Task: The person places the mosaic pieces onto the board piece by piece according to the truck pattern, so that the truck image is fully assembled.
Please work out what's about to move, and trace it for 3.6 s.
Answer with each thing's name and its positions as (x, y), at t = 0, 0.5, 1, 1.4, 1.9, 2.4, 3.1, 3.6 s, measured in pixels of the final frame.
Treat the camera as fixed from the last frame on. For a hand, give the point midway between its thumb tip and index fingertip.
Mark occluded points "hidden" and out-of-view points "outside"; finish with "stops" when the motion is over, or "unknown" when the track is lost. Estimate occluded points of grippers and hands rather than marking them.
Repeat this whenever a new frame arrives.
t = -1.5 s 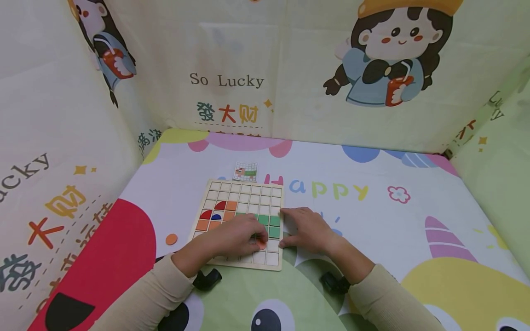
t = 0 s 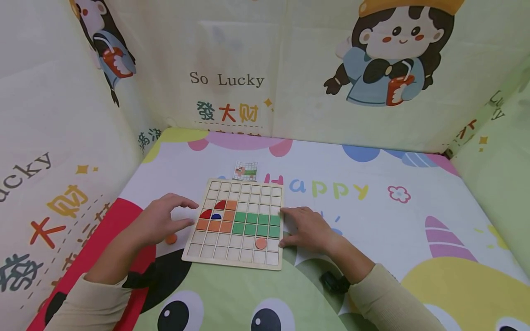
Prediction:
orange round mosaic piece: (171, 239) (171, 239) (171, 238) (171, 237) (172, 233) (186, 226) (210, 235) (211, 237)
left hand: (192, 217) (180, 226) (172, 235) (171, 239) (171, 238) (185, 233) (209, 240) (211, 243)

